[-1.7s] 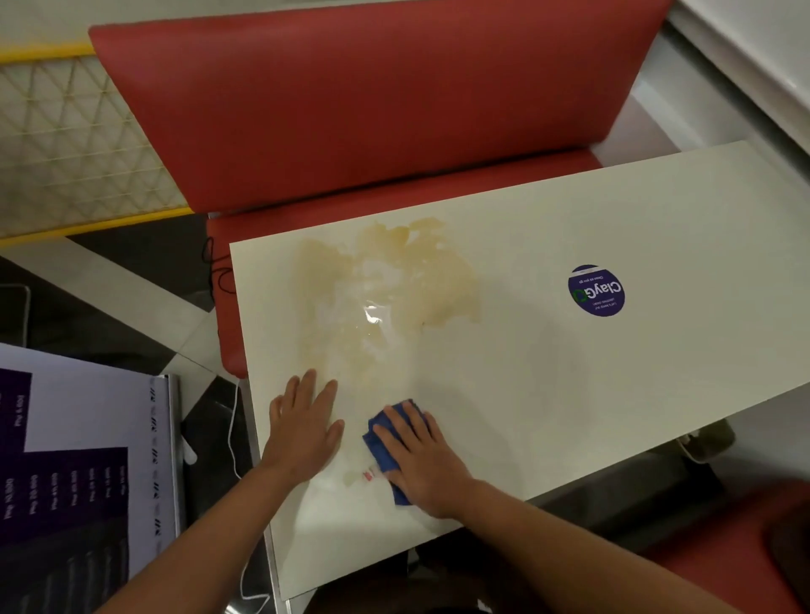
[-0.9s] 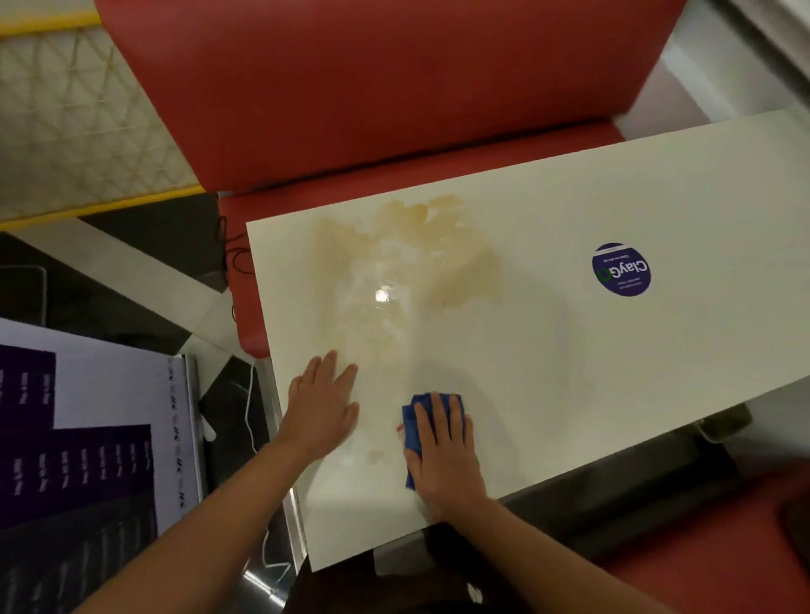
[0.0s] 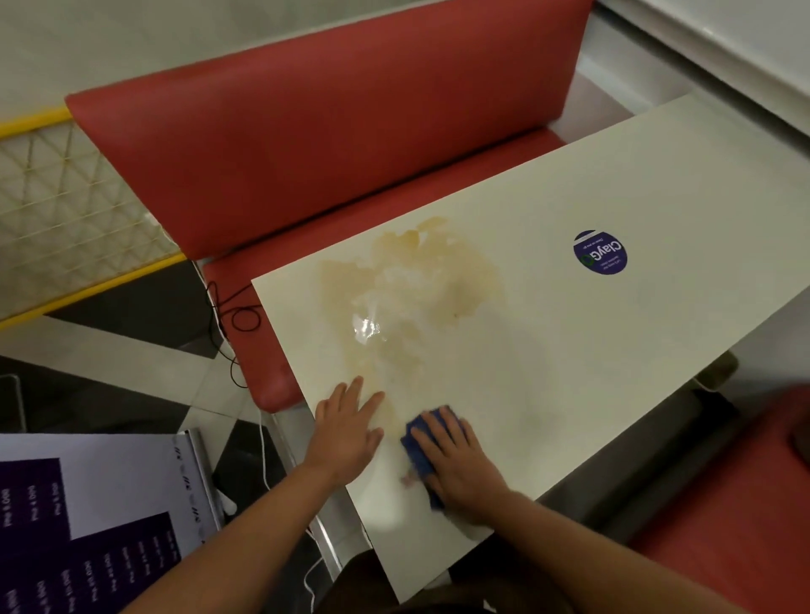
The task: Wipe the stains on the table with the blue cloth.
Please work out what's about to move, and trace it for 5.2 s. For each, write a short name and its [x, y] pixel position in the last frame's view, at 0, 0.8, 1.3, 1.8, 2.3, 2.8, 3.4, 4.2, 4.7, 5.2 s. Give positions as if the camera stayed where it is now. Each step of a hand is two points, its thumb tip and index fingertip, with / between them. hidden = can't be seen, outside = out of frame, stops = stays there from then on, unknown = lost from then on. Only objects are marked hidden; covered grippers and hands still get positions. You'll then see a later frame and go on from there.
blue cloth: [433, 456] [432, 392] [431, 452] [421, 451] [416, 402] [406, 413] [397, 424] [405, 404] [414, 403] [378, 429]
left hand: [380, 428]/[377, 391] [380, 426]/[378, 388] [368, 422]/[363, 376] [367, 416]/[359, 375] [358, 414]/[357, 376] [350, 418]/[352, 380] [338, 419]/[346, 376] [358, 420]/[347, 380] [438, 392]/[417, 356] [395, 423]/[367, 388]
right hand: [423, 470]/[421, 432] [416, 404]/[418, 373] [418, 468]/[424, 434] [405, 470]/[408, 428] [399, 416]/[408, 380] [391, 431]/[402, 400] [383, 444]/[384, 406] [381, 401]/[391, 363] [479, 355]/[499, 335] [478, 358]/[500, 338]

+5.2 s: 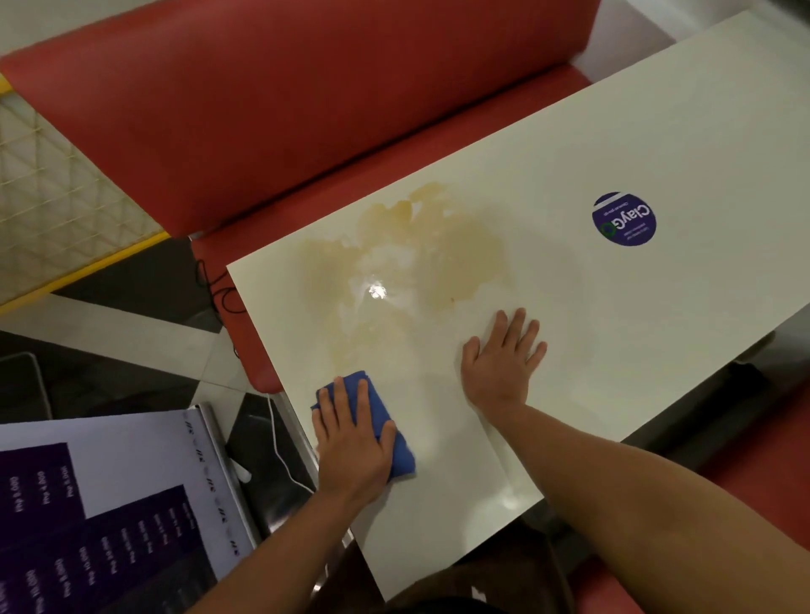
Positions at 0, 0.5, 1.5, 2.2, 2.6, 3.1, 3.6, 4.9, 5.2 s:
blue cloth: [366, 428] [344, 376] [353, 393] [346, 379] [310, 282] [316, 309] [329, 343] [341, 274] [351, 352]
left hand: [384, 421]/[355, 383] [364, 367]/[333, 340] [383, 394]/[361, 348] [371, 376]/[342, 339] [334, 278]/[299, 255] [332, 298]/[314, 272] [345, 333]/[329, 303] [356, 269]/[339, 242] [370, 348]/[355, 314]
right hand: [477, 347]/[503, 322] [472, 353]/[495, 323] [468, 370]/[485, 333] stops

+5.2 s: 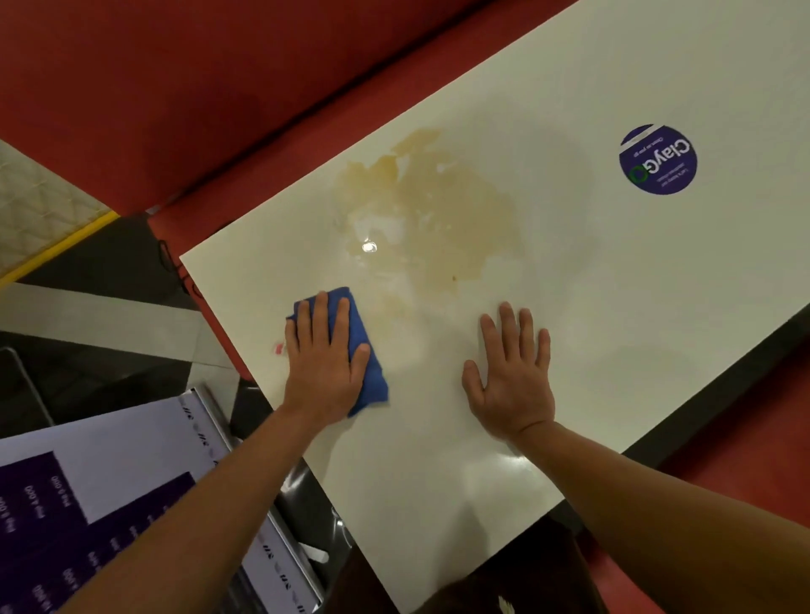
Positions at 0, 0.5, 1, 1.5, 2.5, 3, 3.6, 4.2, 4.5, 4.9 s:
blue cloth: [339, 351] [323, 256] [353, 300] [390, 356] [375, 250] [400, 330] [398, 270] [428, 349] [470, 297] [459, 407]
left hand: [361, 345]/[340, 305] [341, 252]/[320, 219] [371, 297]/[356, 254] [414, 359]/[397, 313] [396, 246]/[379, 206] [420, 331]/[419, 287] [420, 264]/[398, 224] [348, 324]/[340, 291] [356, 327]/[341, 291] [358, 327]/[340, 291]
right hand: [472, 362]/[492, 315] [474, 363]/[491, 317] [473, 363]/[492, 316] [473, 361]/[492, 316] [477, 360]/[492, 317] [477, 359]/[491, 317] [476, 361]/[491, 317] [390, 360]/[400, 319] [448, 304]/[447, 272] [440, 423]/[432, 382]

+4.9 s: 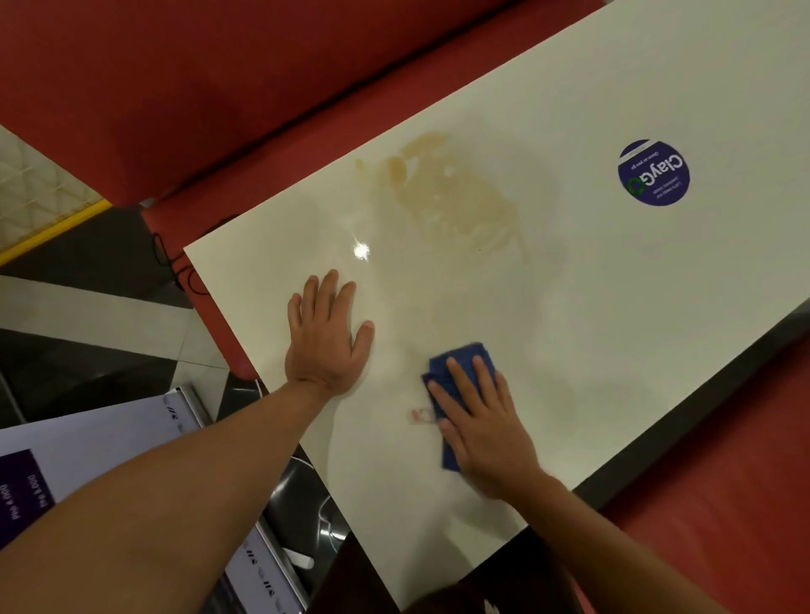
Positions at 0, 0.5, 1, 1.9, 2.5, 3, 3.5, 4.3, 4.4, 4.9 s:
blue cloth: [463, 405] [449, 346] [550, 296] [453, 362] [422, 344] [438, 295] [538, 280] [517, 221] [478, 237] [556, 233]
left hand: [364, 324]/[346, 288] [362, 322]/[346, 286] [363, 324]/[347, 287] [359, 323]/[345, 286] [354, 322]/[346, 287] [352, 321]/[346, 288] [363, 299]/[345, 268] [368, 260]/[350, 228] stops
right hand: [444, 421]/[436, 380] [426, 355]/[426, 320] [519, 293]/[529, 265] [438, 379]/[426, 345] [410, 360]/[394, 331] [420, 307]/[410, 282] [516, 284]/[509, 269] [505, 221]/[498, 206] [470, 241]/[459, 224] [543, 224]/[541, 209]

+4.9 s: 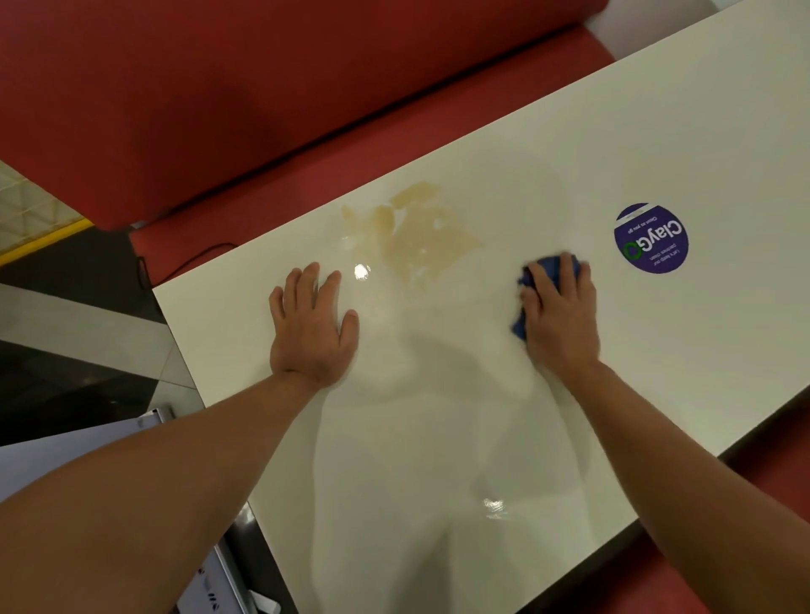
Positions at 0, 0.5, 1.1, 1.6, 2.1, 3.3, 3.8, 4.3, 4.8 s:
blue cloth: [547, 297] [519, 391] [444, 401] [448, 286] [523, 297] [437, 370] [429, 241] [434, 199] [423, 246]
right hand: [533, 288]/[533, 270] [504, 397]/[496, 368] [432, 411]/[421, 384] [433, 287]/[431, 266] [509, 298]/[503, 277] [427, 385]/[412, 359] [418, 243]/[415, 222] [424, 195]/[426, 181] [410, 247]/[409, 226]

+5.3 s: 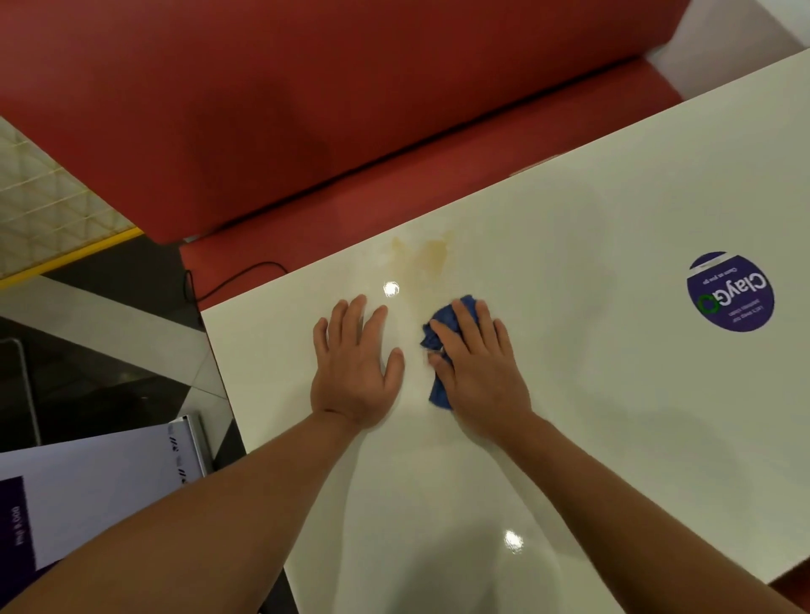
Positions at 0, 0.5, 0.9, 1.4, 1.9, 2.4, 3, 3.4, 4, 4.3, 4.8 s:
blue cloth: [453, 351] [453, 297] [463, 246] [438, 301] [430, 324] [444, 392] [397, 377] [392, 303] [391, 354] [495, 364] [393, 377]
left hand: [392, 351]/[377, 311] [393, 350]/[378, 310] [393, 350]/[378, 310] [393, 350]/[377, 309] [394, 353]/[377, 309] [338, 359]/[328, 315] [335, 358]/[326, 316] [335, 360]/[326, 318] [334, 359]/[325, 317] [333, 357]/[326, 316] [329, 356]/[317, 319]
right hand: [441, 356]/[441, 324] [441, 304]/[443, 277] [450, 247]/[453, 227] [429, 306]/[422, 279] [417, 329]/[415, 303] [435, 397]/[430, 366] [385, 394]/[383, 358] [376, 325]/[376, 285] [378, 379]/[373, 337] [482, 365]/[480, 340] [384, 393]/[374, 359]

